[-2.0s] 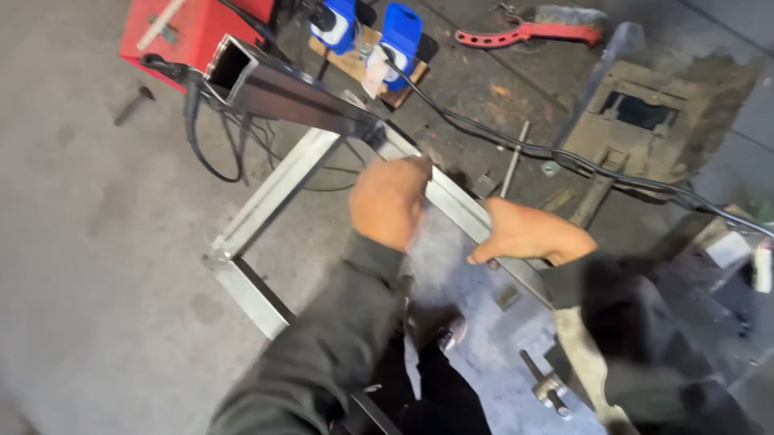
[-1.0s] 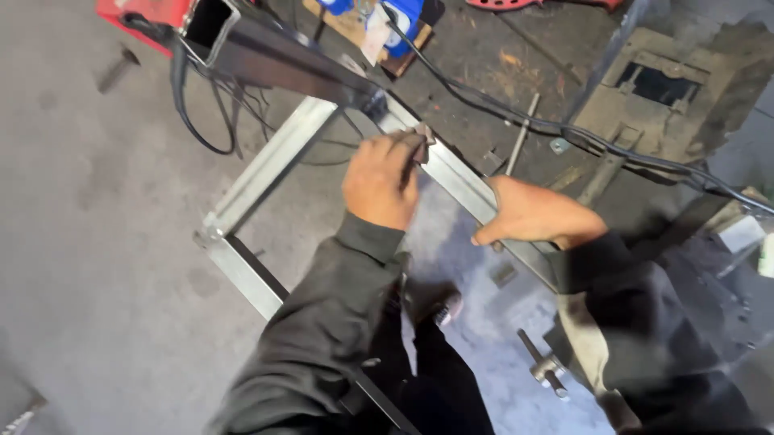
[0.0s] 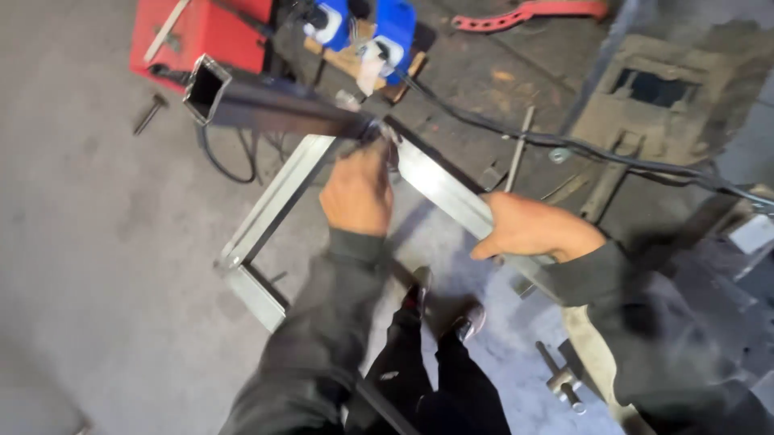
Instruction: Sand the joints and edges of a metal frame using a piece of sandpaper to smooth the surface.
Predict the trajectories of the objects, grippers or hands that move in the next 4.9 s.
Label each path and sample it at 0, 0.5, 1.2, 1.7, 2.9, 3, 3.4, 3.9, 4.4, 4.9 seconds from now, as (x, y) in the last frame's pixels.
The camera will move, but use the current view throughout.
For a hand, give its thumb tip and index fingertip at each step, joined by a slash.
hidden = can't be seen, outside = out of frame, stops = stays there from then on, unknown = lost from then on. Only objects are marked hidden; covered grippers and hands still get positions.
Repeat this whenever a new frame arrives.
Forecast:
reddish-brown piece of sandpaper: (389, 147) (422, 210) (264, 285) (238, 263) (417, 114) (405, 110) (384, 175) (364, 162) (362, 164) (380, 164)
left hand: (379, 166)/(385, 142) (427, 234)/(434, 209) (256, 295)/(265, 279) (231, 271)/(233, 258) (268, 194)/(265, 160) (266, 193)/(264, 159) (262, 188)/(243, 149) (265, 184)/(249, 149) (268, 186)/(258, 155) (269, 185)/(254, 152)
right hand: (473, 262)/(478, 240) (475, 255)/(476, 219) (361, 208)/(366, 141) (356, 186)/(377, 147) (405, 137)/(411, 144) (385, 129)/(400, 133) (385, 173)/(407, 152) (363, 154)/(376, 134) (369, 150)/(377, 131) (379, 152)/(397, 143)

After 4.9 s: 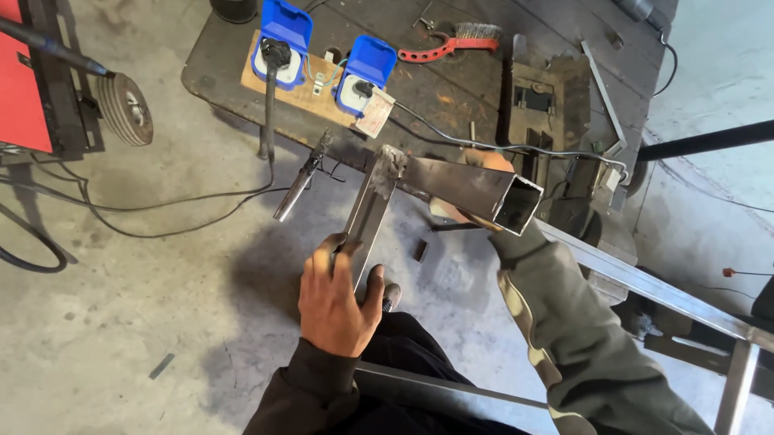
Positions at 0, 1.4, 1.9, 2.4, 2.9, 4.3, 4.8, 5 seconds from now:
reddish-brown piece of sandpaper: (447, 210) outside (606, 350) (595, 271) (559, 267) (600, 266) (608, 281) (611, 281)
left hand: (379, 270)/(356, 242) (416, 343)/(383, 316) (606, 359)/(610, 350) (594, 273)/(597, 264) (557, 279)/(557, 278) (606, 262)/(599, 267) (611, 277)/(609, 279) (613, 277)/(609, 282)
right hand: (441, 199)/(462, 188) outside/(604, 417) (654, 422)/(655, 400) (662, 407)/(666, 400) (641, 426)/(633, 413) (668, 273)/(678, 271) stops

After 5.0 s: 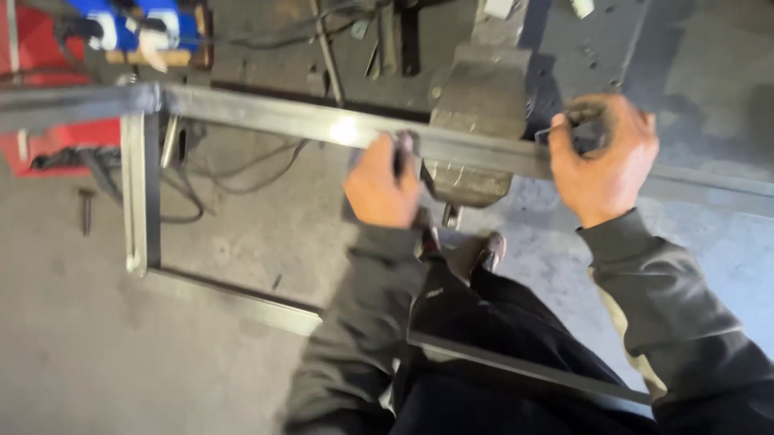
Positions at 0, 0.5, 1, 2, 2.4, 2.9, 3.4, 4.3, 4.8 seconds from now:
reddish-brown piece of sandpaper: (403, 150) (345, 112) (220, 170) (268, 265) (344, 264) (418, 309) (527, 362) (624, 368) outside
left hand: (405, 143)/(397, 152) (347, 119)/(348, 105) (231, 156)/(223, 166) (261, 255)/(262, 245) (355, 268)/(345, 258) (421, 321)/(417, 304) (534, 374)/(526, 358) (638, 406)/(624, 378) outside
right hand: (564, 123)/(572, 110) (572, 120)/(582, 111) (544, 129)/(572, 103) (430, 198)/(418, 159) (479, 372)/(491, 360) (508, 430)/(535, 405) (545, 369)/(537, 348) outside/(723, 416) outside

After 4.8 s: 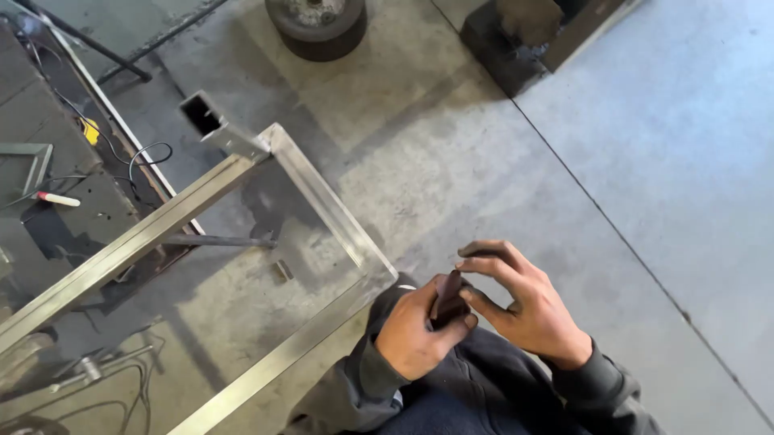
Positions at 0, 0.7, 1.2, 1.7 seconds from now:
reddish-brown piece of sandpaper: (449, 298) (393, 60) outside (79, 63)
left hand: (470, 322)/(461, 307) (398, 43)/(382, 80) outside (71, 45)/(94, 65)
right hand: (468, 297)/(459, 266) (413, 71)/(385, 56) outside (85, 45)/(61, 61)

